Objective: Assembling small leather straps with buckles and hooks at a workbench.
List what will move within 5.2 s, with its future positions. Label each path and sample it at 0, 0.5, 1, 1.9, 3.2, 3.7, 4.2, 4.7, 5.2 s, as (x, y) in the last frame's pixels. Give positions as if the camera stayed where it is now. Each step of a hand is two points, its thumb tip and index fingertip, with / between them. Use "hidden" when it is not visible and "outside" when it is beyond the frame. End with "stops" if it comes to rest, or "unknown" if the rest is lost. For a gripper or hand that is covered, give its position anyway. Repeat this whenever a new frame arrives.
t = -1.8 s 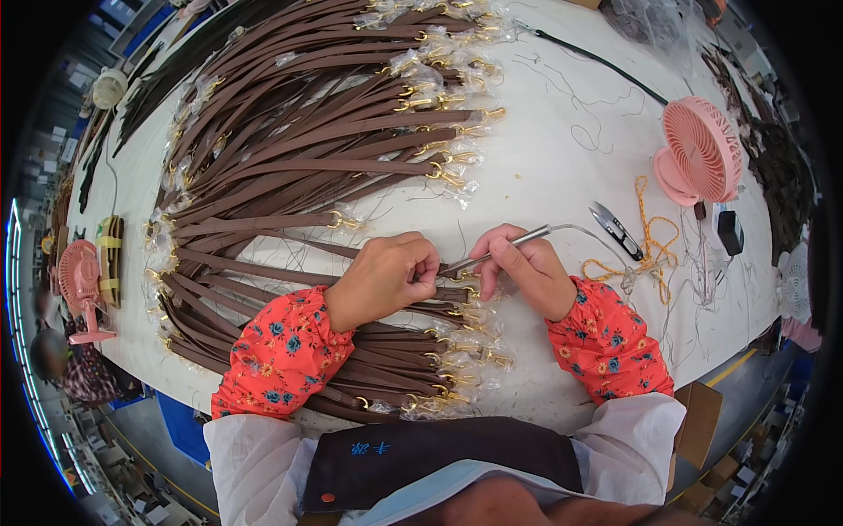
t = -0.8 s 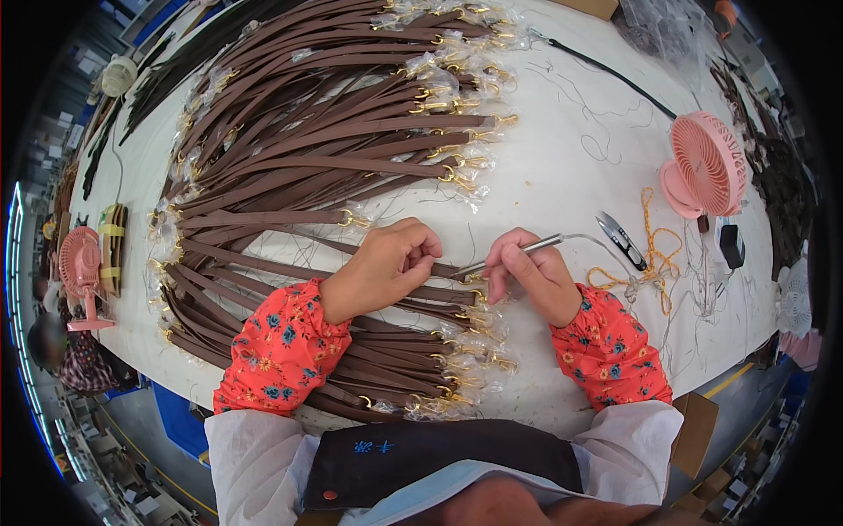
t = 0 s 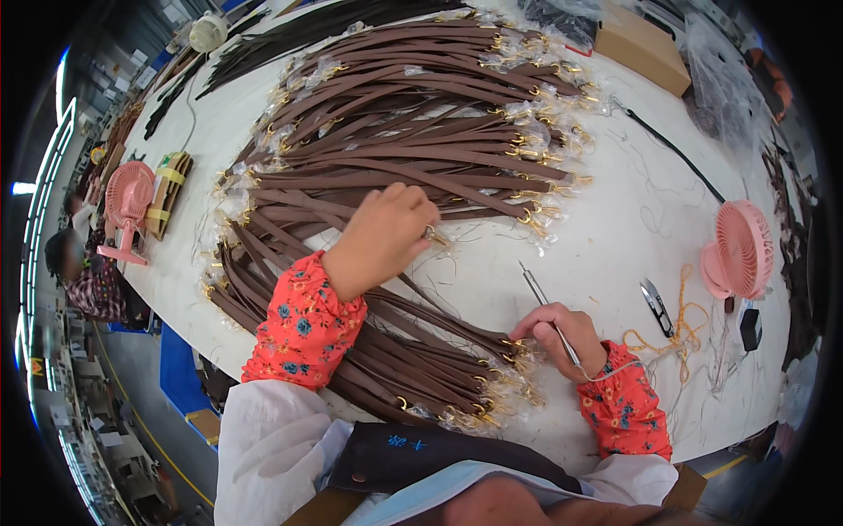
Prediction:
corded metal heat pen: (549, 313) (545, 312) (542, 306) (545, 302) (553, 307) (536, 324) (575, 287) (603, 268) (571, 296)
brown leather strap with gold hooks: (393, 270) (392, 266) (378, 288) (378, 288) (378, 288) (378, 288) hidden hidden hidden
brown leather strap with gold hooks: (340, 209) (350, 222) (380, 242) (397, 247) (389, 241) (396, 264) (373, 283) hidden hidden
brown leather strap with gold hooks: hidden hidden (341, 215) (341, 215) (341, 215) (348, 221) (403, 255) stops
left hand: (427, 252)/(429, 239) (415, 245)/(420, 221) (351, 249)/(357, 228) (420, 266)/(421, 244) (315, 168)/(315, 152) (427, 251)/(430, 233) (496, 299)/(508, 275) (511, 304)/(513, 287) (500, 285)/(496, 284)
right hand: (533, 329)/(525, 325) (524, 336)/(523, 322) (527, 327)/(526, 316) (521, 322)/(531, 312) (531, 323)/(537, 318) (515, 348)/(523, 339) (567, 299)/(559, 263) (613, 265)/(586, 255) (567, 287)/(543, 300)

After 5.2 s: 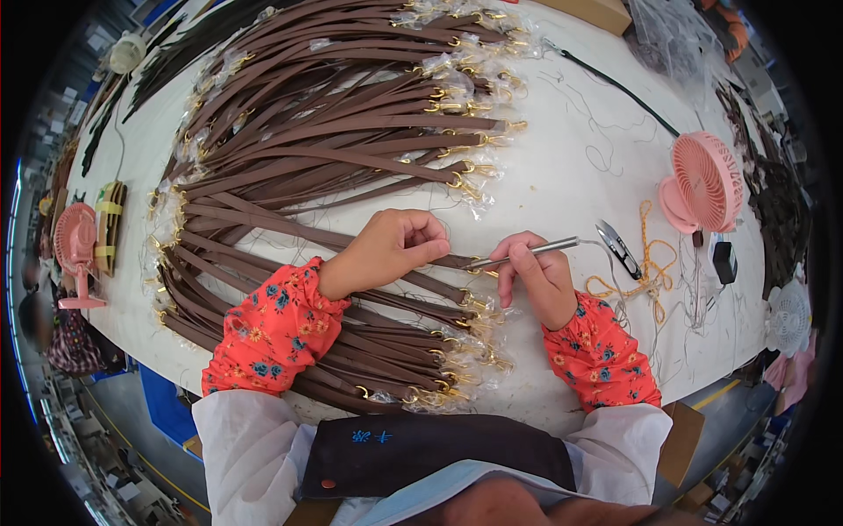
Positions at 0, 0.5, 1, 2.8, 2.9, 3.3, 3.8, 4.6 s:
left hand: (444, 251)/(440, 250) (447, 259)/(443, 258) (448, 260)/(443, 261) (446, 264)/(442, 260) (446, 265)/(442, 259) (432, 241)/(431, 224) (436, 264)/(433, 253) (441, 267)/(438, 256)

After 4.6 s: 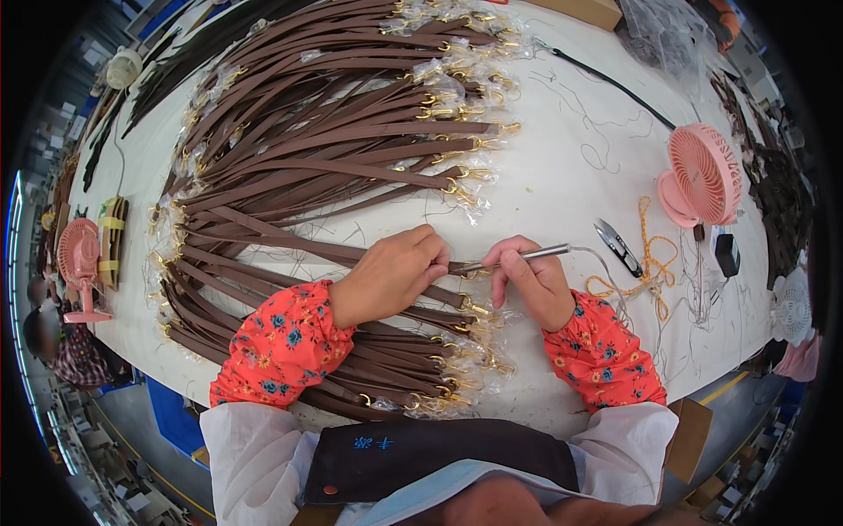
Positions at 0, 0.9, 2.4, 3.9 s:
corded metal heat pen: (514, 258) (516, 256) hidden (477, 310)
brown leather strap with gold hooks: (324, 250) (327, 251) (327, 253) (300, 281)
left hand: (440, 273)/(436, 262) (436, 252)/(433, 240) (442, 261)/(440, 253) (378, 197)/(385, 168)

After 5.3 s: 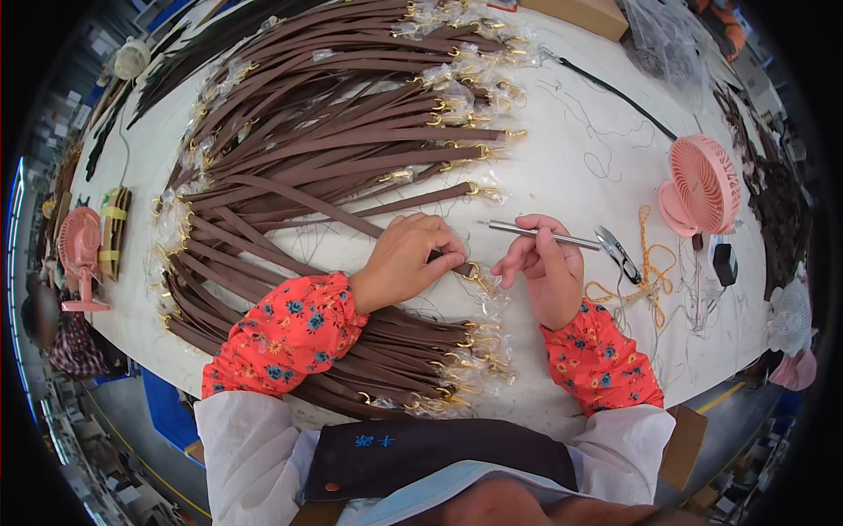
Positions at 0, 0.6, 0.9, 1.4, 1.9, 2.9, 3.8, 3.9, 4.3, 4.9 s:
corded metal heat pen: (540, 234) (521, 254) (518, 255) (518, 256) (519, 255) (520, 254) (525, 248) (525, 248) (519, 250) (518, 251)
left hand: (459, 263)/(456, 257) (448, 253)/(444, 253) (450, 258)/(443, 256) (449, 258)/(443, 258) (448, 257)/(442, 257) (442, 268)/(442, 254) (447, 253)/(449, 242) stops
right hand: (548, 228)/(518, 218) (519, 244)/(494, 258) (515, 247)/(492, 258) (513, 248)/(491, 259) unknown

